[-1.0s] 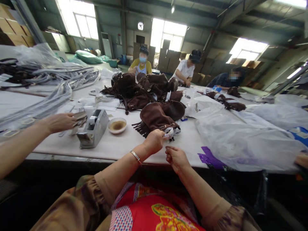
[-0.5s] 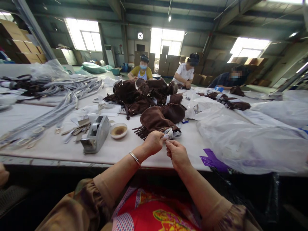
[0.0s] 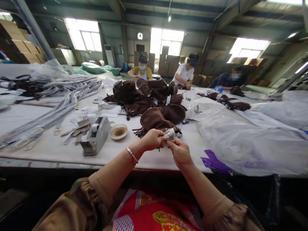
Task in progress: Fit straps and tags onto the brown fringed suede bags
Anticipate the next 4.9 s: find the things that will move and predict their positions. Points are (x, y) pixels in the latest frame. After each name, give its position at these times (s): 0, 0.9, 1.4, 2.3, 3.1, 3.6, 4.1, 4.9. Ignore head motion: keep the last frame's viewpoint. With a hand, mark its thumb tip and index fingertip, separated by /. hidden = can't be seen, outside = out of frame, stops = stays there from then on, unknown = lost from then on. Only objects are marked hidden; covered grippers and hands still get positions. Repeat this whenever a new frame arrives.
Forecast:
brown fringed suede bag: (155, 121) (156, 124) (156, 129) (157, 123) stops
plastic-wrapped bag strap: (169, 135) (166, 141) (162, 155) (163, 142) (161, 142) (165, 168) (163, 181) (140, 188)
left hand: (168, 139)/(168, 142) (165, 146)/(164, 148) (161, 164)/(158, 160) (144, 137)/(142, 135) (153, 143)/(154, 140) (156, 142)/(158, 140) (151, 183)/(144, 185) (98, 214)/(99, 209)
right hand: (167, 141)/(169, 146) (164, 147)/(163, 146) (162, 163)/(160, 161) (169, 148)/(169, 151) (162, 145)/(164, 146) (176, 178)/(176, 183) (175, 189)/(173, 179) (180, 171)/(179, 175)

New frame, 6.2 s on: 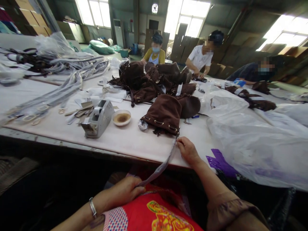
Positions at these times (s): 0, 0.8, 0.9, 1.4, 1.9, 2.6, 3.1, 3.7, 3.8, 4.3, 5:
plastic-wrapped bag strap: (160, 169) (157, 164) (157, 164) (159, 164) (153, 170) (166, 156) (165, 155) (161, 158) (161, 158) (163, 163) (166, 164)
left hand: (145, 189)/(142, 195) (144, 189)/(142, 193) (144, 190)/(143, 192) (146, 188)/(144, 193) (144, 180)/(142, 190) (161, 163)/(158, 166) (142, 169)/(138, 176) (148, 166)/(144, 173) (152, 162)/(147, 169) (159, 163)/(157, 164) (158, 167)/(156, 167)
right hand: (179, 143)/(177, 143) (180, 139)/(179, 140) (180, 138)/(179, 139) (181, 133)/(181, 135) (164, 165)/(158, 157) (177, 158)/(168, 149) (194, 146)/(192, 147) (174, 154)/(175, 158) (172, 155)/(173, 159) (164, 162)/(163, 159) (168, 167)/(163, 154)

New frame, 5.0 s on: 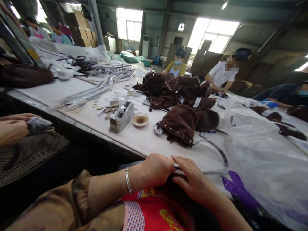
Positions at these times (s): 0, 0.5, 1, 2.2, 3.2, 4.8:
plastic-wrapped bag strap: (179, 169) (176, 154) (176, 161) (167, 146) stops
left hand: (172, 169)/(169, 169) (152, 144)/(152, 147) (149, 135)/(146, 134) (162, 143)/(161, 144) (163, 147)/(161, 148) (170, 150)/(167, 152)
right hand: (181, 173)/(177, 159) (192, 163)/(192, 166) (195, 177)/(194, 177) (171, 148)/(171, 151) (172, 149)/(171, 150) (171, 153)/(172, 151)

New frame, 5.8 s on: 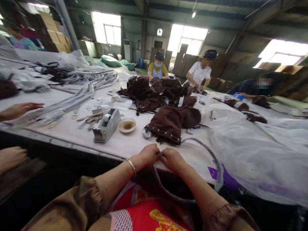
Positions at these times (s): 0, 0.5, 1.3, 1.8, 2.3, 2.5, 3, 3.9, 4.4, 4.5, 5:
right hand: (161, 156)/(162, 157) (160, 159)/(159, 160) (159, 157)/(160, 161) (161, 154)/(164, 155) (160, 154)/(159, 154) (160, 156)/(162, 155) (160, 153)/(162, 158) (161, 156)/(162, 157) (158, 155)/(164, 155) (158, 157)/(162, 157) (161, 163)/(156, 155)

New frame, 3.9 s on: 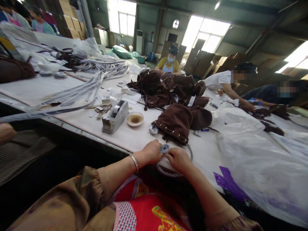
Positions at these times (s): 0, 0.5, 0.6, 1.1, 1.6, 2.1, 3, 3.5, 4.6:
plastic-wrapped bag strap: (165, 149) (164, 149) (164, 150) (162, 154) (165, 154) (165, 155) (165, 155) (166, 151) (164, 151)
left hand: (162, 155)/(161, 152) (163, 152)/(159, 151) (164, 152)/(160, 152) (162, 150)/(162, 151) (164, 154)/(166, 153) (162, 160)/(162, 156) (162, 160)/(164, 157) (160, 159)/(164, 155) (157, 155)/(162, 153)
right hand: (167, 154)/(168, 155) (164, 152)/(169, 153) (164, 154)/(167, 154) (167, 160)/(163, 152) (165, 160)/(164, 157) (166, 160)/(164, 160) (166, 160)/(165, 160) (166, 160)/(166, 159) (169, 159)/(167, 155)

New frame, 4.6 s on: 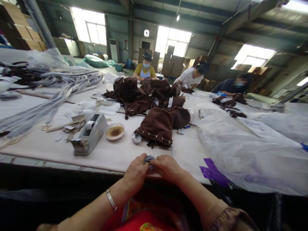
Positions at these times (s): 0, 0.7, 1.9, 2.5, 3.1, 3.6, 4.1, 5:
plastic-wrapped bag strap: (150, 161) (140, 151) stops
left hand: (142, 167)/(148, 163) (136, 156)/(139, 152) stops
right hand: (155, 168)/(153, 165) (181, 132)/(179, 131) (183, 133)/(181, 134) (181, 134)/(180, 136) (181, 134)/(181, 136) (177, 138)/(178, 139) stops

